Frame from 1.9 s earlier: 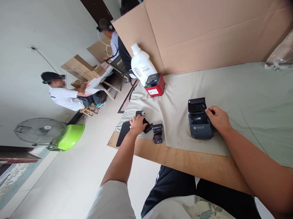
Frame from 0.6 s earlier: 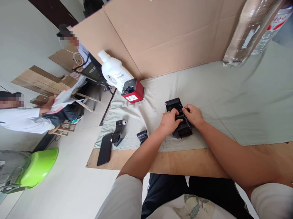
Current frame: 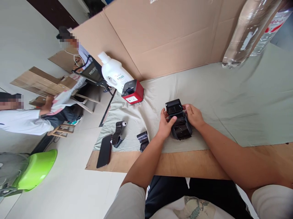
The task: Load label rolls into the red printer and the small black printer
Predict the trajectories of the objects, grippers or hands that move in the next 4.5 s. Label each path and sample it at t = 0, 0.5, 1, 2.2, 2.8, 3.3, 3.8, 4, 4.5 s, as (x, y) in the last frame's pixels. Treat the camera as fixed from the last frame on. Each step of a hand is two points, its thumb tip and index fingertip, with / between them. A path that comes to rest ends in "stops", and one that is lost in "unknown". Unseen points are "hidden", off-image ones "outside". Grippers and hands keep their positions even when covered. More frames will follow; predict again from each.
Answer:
small black printer: (179, 122) (180, 125) (181, 127) (239, 75) stops
red printer with black lid: (133, 92) (133, 92) (133, 92) (133, 92) (133, 92) (133, 92) (133, 92) (137, 92) (178, 106)
left hand: (174, 115)/(166, 108) (174, 117)/(172, 115) (180, 122)/(175, 114) (177, 116)/(175, 119) (179, 119)/(177, 120) (126, 93)/(124, 94) (124, 92)/(126, 92) (129, 94)/(129, 90) unknown
right hand: (186, 104)/(181, 108) (179, 111)/(179, 113) (176, 122)/(174, 113) (234, 63)/(243, 61) (206, 90)/(213, 80) (179, 103)/(182, 95) (131, 99)/(135, 90) (137, 103)/(139, 92) (181, 124)/(187, 106)

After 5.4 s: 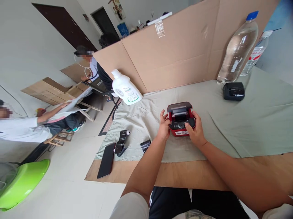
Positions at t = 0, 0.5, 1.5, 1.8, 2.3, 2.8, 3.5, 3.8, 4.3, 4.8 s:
red printer with black lid: (181, 120) (182, 119) (181, 120) (181, 119) (181, 119) (183, 119) (184, 113) (184, 113) (184, 117) (183, 117)
black label roll: (124, 136) (124, 136) (124, 136) (124, 136) (122, 138) (171, 130) (187, 131) (185, 131) (183, 116) (181, 117)
left hand: (171, 122)/(164, 109) (175, 114)/(179, 111) (138, 133)/(142, 129) (134, 136)/(136, 130) (128, 128)/(127, 127) (172, 121)/(174, 119) (186, 132)/(178, 125) (184, 133)/(189, 126) (181, 119)/(182, 115) (180, 119)/(180, 116)
right hand: (186, 123)/(192, 110) (192, 123)/(188, 115) (192, 122)/(189, 116) (192, 122)/(189, 116) (191, 121)/(188, 116) (187, 132)/(190, 117) (188, 133)/(189, 126) (185, 134)/(183, 129) (184, 132)/(180, 129) (184, 130)/(181, 129)

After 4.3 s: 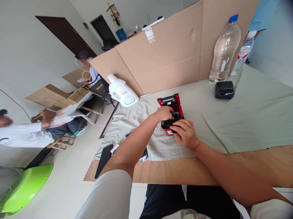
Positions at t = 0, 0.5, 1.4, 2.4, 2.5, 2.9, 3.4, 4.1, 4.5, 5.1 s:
small black printer: (224, 90) (224, 90) (224, 90) (224, 90) (224, 90) (224, 90) (224, 90) (224, 90) (220, 89) (163, 124)
red printer with black lid: (172, 117) (172, 117) (172, 119) (172, 116) (166, 115) (136, 106) (132, 106) stops
left hand: (173, 119)/(174, 115) (172, 119)/(173, 116) (165, 121)/(168, 116) unknown
right hand: (174, 131)/(170, 128) (173, 129)/(170, 128) (171, 130)/(178, 114) (184, 118)/(179, 114) (177, 123)/(175, 116) (173, 130)/(172, 126) (173, 131)/(172, 128) (195, 106)/(196, 102) (213, 97)/(224, 86) (162, 141)/(164, 126)

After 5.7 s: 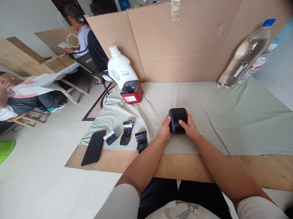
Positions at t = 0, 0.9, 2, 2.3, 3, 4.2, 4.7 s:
small black printer: (178, 120) (181, 122) (181, 128) stops
black label roll: hidden (180, 122) (182, 125) (183, 126) (182, 124) (130, 132) (130, 132)
black label roll: (128, 129) (128, 129) (128, 129) (128, 129) (128, 129) (131, 117) (163, 121)
left hand: (170, 115)/(174, 114) (171, 116)/(175, 117) (189, 120)/(181, 124) (180, 127)/(181, 123) (180, 127)/(183, 120) (130, 118)/(133, 112) (162, 117)/(160, 112)
right hand: (179, 119)/(184, 109) (188, 115)/(185, 113) (186, 116)/(184, 120) stops

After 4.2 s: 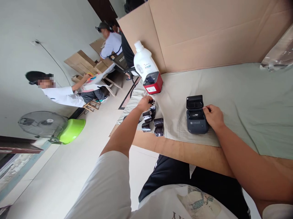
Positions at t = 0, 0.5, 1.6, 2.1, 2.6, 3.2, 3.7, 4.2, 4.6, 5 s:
small black printer: (196, 117) (197, 117) (198, 118) (198, 118) (199, 117) (199, 118) (197, 117) (196, 115) (195, 108) (259, 78)
black label roll: (152, 105) (177, 107) (199, 117) (197, 116) (197, 117) hidden hidden hidden hidden hidden
left hand: (150, 106)/(153, 101) (176, 102)/(175, 99) (196, 116)/(201, 112) (198, 116)/(198, 113) (189, 104)/(189, 109) (182, 105)/(181, 106) (195, 115)/(190, 107) (193, 113)/(187, 104) (185, 106)/(185, 103) (195, 118)/(195, 118)
right hand: (204, 108)/(203, 110) (204, 107)/(202, 110) (204, 107)/(201, 110) (204, 107)/(201, 109) (204, 105)/(202, 105) (202, 103)/(202, 104) (196, 111)/(201, 108) (195, 111)/(198, 104) (197, 106)/(195, 111) (266, 73)/(261, 78)

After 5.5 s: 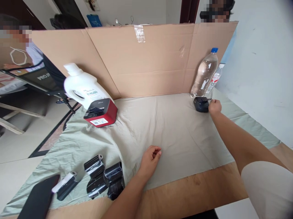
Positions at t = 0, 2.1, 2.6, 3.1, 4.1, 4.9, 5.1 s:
red printer with black lid: (101, 113) (163, 137) (161, 139) (160, 139) (161, 139) (160, 137) hidden
black label roll: hidden hidden hidden hidden (165, 143) (164, 135) (146, 148)
left hand: (160, 152)/(161, 151) (173, 156)/(150, 142) (146, 149)/(139, 138) (149, 151)/(141, 131) (158, 135)/(159, 139) (166, 140)/(165, 132) (145, 151)/(146, 140)

